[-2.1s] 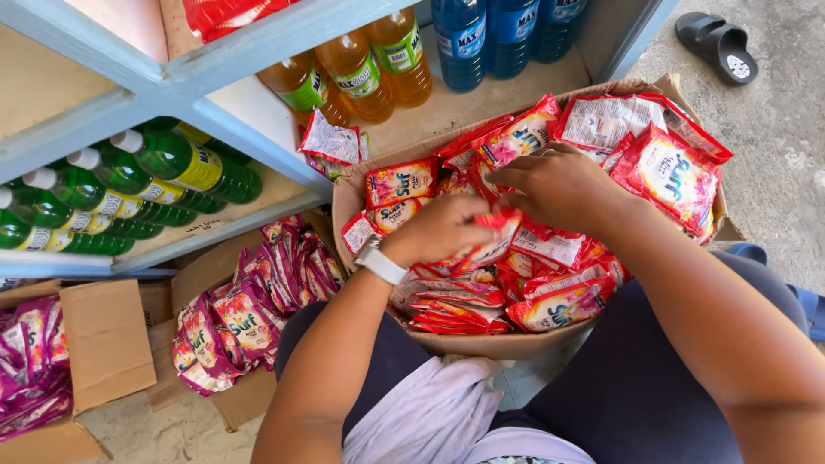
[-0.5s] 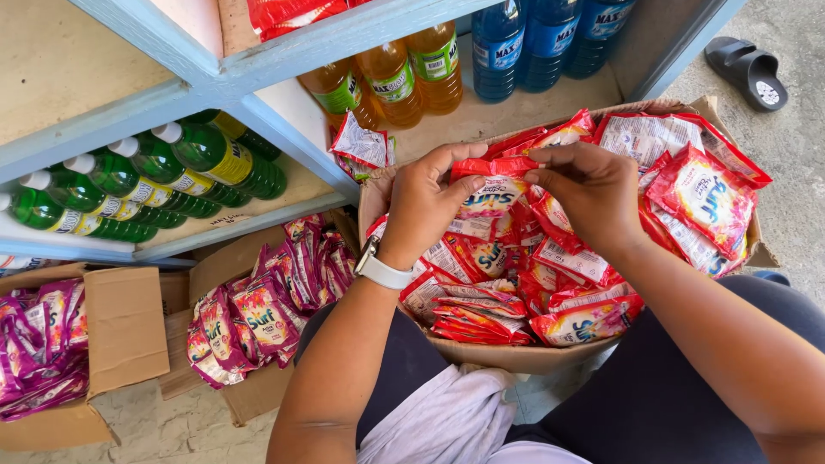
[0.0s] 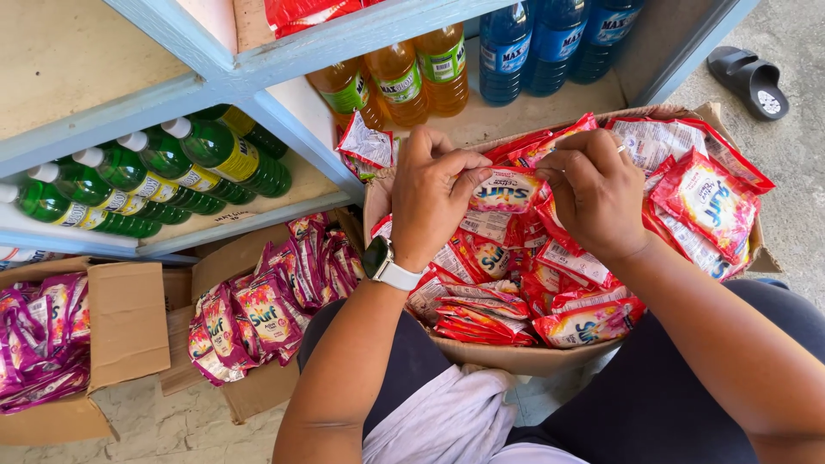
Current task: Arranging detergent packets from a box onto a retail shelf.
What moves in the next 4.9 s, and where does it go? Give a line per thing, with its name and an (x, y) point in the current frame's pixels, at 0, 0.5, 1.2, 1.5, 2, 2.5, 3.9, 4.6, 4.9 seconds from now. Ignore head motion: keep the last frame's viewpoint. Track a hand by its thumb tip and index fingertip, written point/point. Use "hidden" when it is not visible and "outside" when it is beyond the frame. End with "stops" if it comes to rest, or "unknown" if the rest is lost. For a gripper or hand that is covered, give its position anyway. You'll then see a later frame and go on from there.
red Surf detergent sachet strip: (504, 193) (509, 181) (476, 164) (525, 204) (513, 207) (524, 193) (549, 182) (481, 173) (513, 210)
left hand: (486, 171)/(481, 160) (492, 189)/(479, 133) (489, 188)/(471, 146) (499, 185)/(504, 150) (456, 181)/(473, 102) (513, 194)/(500, 141) (530, 204)/(533, 180) (469, 168)/(451, 118) (514, 241)/(532, 154)
right hand: (543, 169)/(545, 167) (516, 205)/(516, 182) (559, 171)/(492, 193) (581, 144)/(492, 183) (522, 220)/(505, 183) (523, 215)/(520, 179) (594, 133)/(567, 145) (514, 210)/(510, 170) (513, 236)/(506, 189)

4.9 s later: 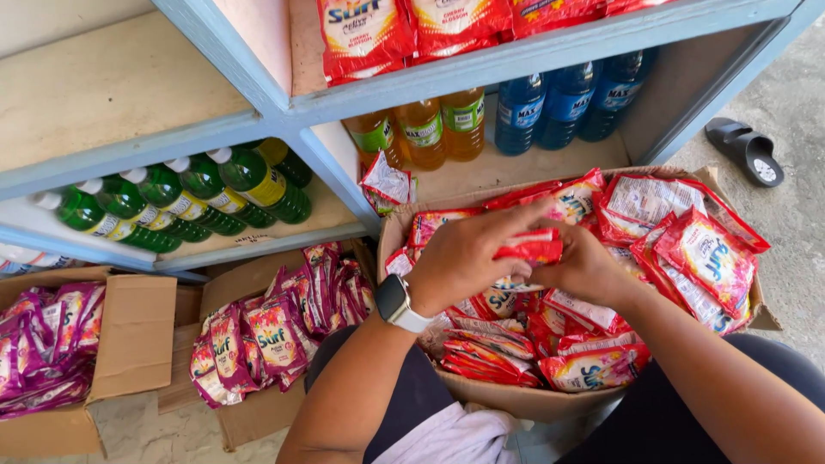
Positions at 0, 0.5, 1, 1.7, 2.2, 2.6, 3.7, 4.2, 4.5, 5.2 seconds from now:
red Surf detergent sachet strip: (528, 246) (548, 238) (560, 205) (540, 223) (684, 25) outside hidden hidden hidden hidden
red Surf detergent sachet strip: (438, 226) (438, 226) (438, 226) (438, 226) (438, 226) hidden hidden (443, 217) (445, 221) (505, 254)
left hand: (529, 274)/(550, 198) (533, 232)/(513, 200) (538, 239)/(544, 193) (523, 241)/(534, 198) (661, 50)/outside outside unknown
right hand: (525, 271)/(520, 227) (560, 218)/(544, 221) (587, 186)/(564, 189) (552, 226)/(572, 159) (803, 146)/(741, 86) (781, 139)/(741, 91) (737, 129)/(705, 99) (553, 191)/(538, 180) (517, 229)/(503, 216) (509, 248)/(513, 227)

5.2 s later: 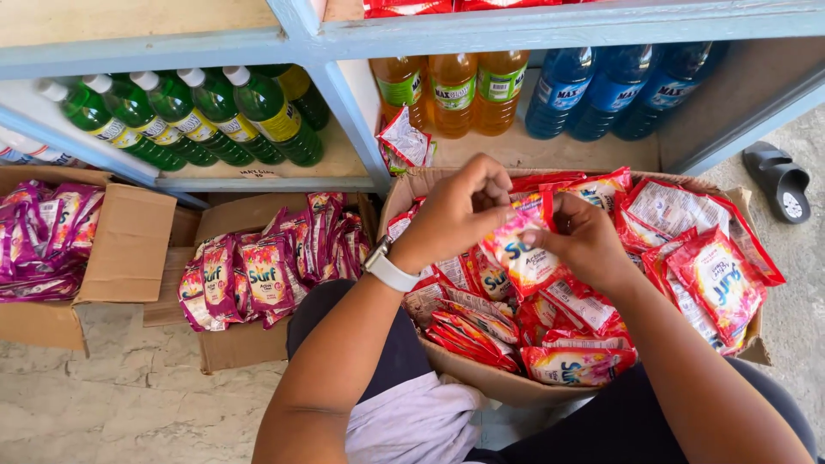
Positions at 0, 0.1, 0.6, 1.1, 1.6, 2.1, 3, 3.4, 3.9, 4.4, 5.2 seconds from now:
red Surf detergent sachet strip: (523, 245) (528, 239) (538, 200) (508, 215) (557, 220) (551, 218) (561, 229) (552, 202) (613, 278) (555, 254) (516, 197)
left hand: (510, 217)/(503, 194) (511, 210)/(502, 180) (501, 213)/(502, 185) (493, 177)/(476, 138) (525, 192)/(523, 193) (528, 200)/(530, 166) (563, 238)/(563, 192) (531, 204)/(528, 187) (598, 347)/(633, 337) (563, 226)/(543, 184) (524, 218)/(511, 167)
right hand: (525, 239)/(534, 218) (536, 230)/(540, 218) (590, 201)/(585, 206) (540, 241)/(527, 234) (594, 206)/(597, 192) (584, 205)/(604, 174) (606, 201)/(616, 195) (557, 216)/(532, 235) (594, 205)/(568, 208) (568, 220)/(561, 190) (569, 229)/(578, 184)

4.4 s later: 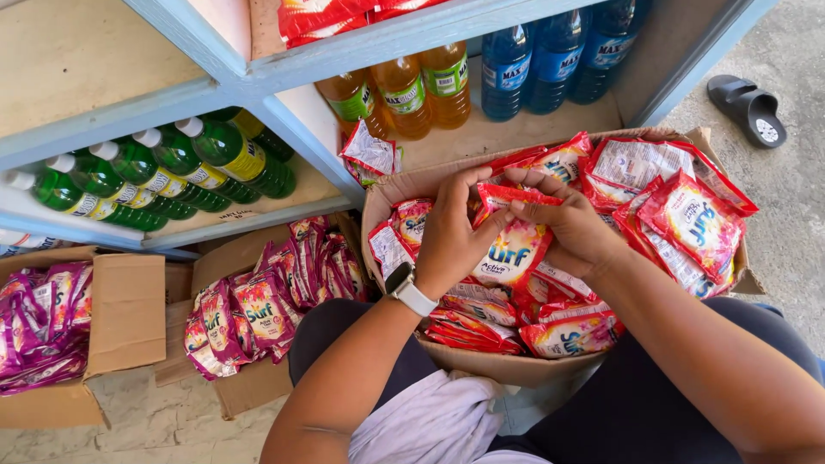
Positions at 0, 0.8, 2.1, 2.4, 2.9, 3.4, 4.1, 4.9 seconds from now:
red Surf detergent sachet strip: (512, 238) (460, 191) (508, 197) (510, 192) (493, 209) (501, 195) (500, 208) (492, 211)
left hand: (513, 210)/(487, 174) (474, 210)/(450, 164) (492, 206)/(472, 148) (484, 194)/(473, 178) (468, 185)/(461, 186) (463, 195)/(451, 188) (474, 185)/(464, 191) (480, 188)/(462, 188)
right hand: (519, 203)/(508, 175) (527, 210)/(528, 165) (543, 173)/(548, 172) (549, 164)/(547, 170) (539, 176)/(528, 186) (549, 184)/(542, 203) (554, 173)/(559, 172) (540, 181)/(542, 177)

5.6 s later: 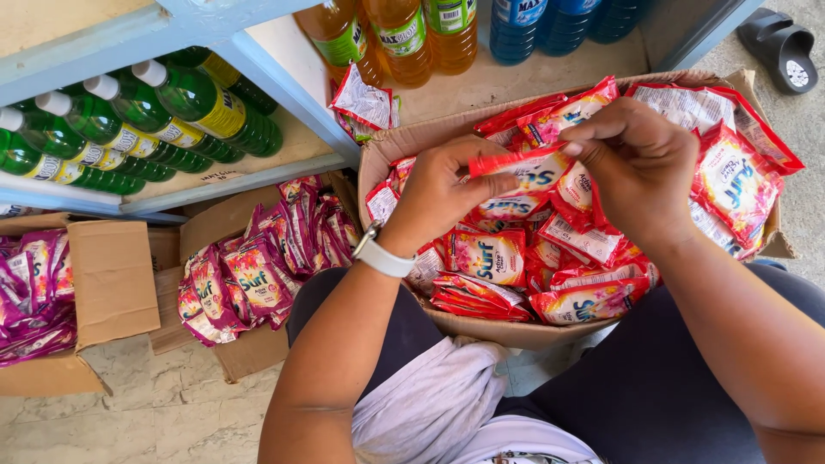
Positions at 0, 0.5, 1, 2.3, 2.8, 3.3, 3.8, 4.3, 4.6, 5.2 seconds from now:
red Surf detergent sachet strip: (518, 180) (501, 130) (575, 231) (506, 137) (513, 162) (531, 163) (514, 163) (486, 181) (497, 223) (510, 162)
left hand: (521, 183)/(511, 150) (492, 144)/(478, 141) (576, 322)/(571, 318) (478, 126)/(468, 103) (502, 151)/(468, 87) (499, 151)/(507, 144) (486, 133)/(484, 141) (494, 159)/(466, 130) (516, 199)/(496, 143) (497, 152)/(504, 121)
right hand: (567, 143)/(571, 149) (542, 150)/(513, 188) (566, 141)/(540, 141) (559, 147)/(526, 126) (529, 180)/(508, 148) (558, 129)/(548, 135) (552, 139)/(537, 144) (521, 184)/(525, 139) (495, 215)/(489, 185) (532, 141)/(522, 138)

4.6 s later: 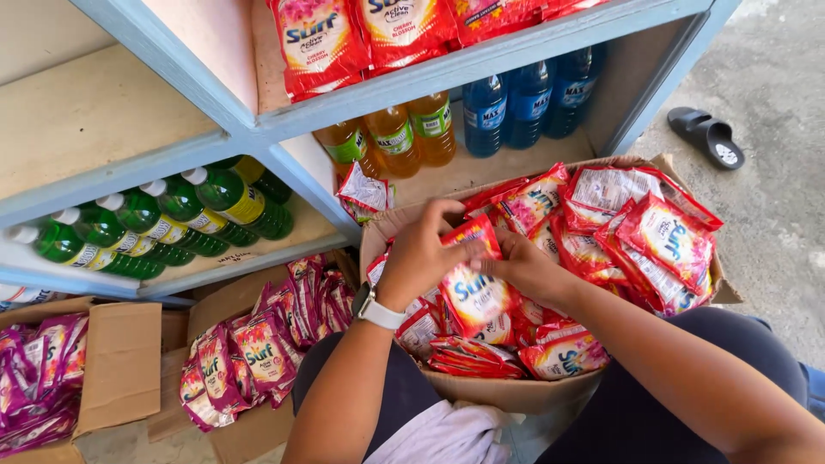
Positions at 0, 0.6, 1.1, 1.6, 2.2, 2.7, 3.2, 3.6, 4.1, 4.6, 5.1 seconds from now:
red Surf detergent sachet strip: (474, 277) (482, 229) (563, 39) outside outside outside hidden hidden hidden hidden hidden
red Surf detergent sachet strip: (473, 317) (473, 317) (473, 317) (473, 317) (473, 317) (473, 317) (473, 317) (473, 317) (470, 279) (475, 228) (482, 226)
left hand: (486, 255)/(466, 213) (470, 221)/(474, 197) (529, 54)/outside outside outside (522, 11)/outside (468, 175)/(475, 153) (462, 291)/(469, 282) (477, 275)/(473, 267) (454, 233)/(458, 224) (461, 211)/(440, 212)
right hand: (472, 271)/(466, 248) (497, 211)/(490, 209) (599, 37)/(575, 11) outside outside outside unknown

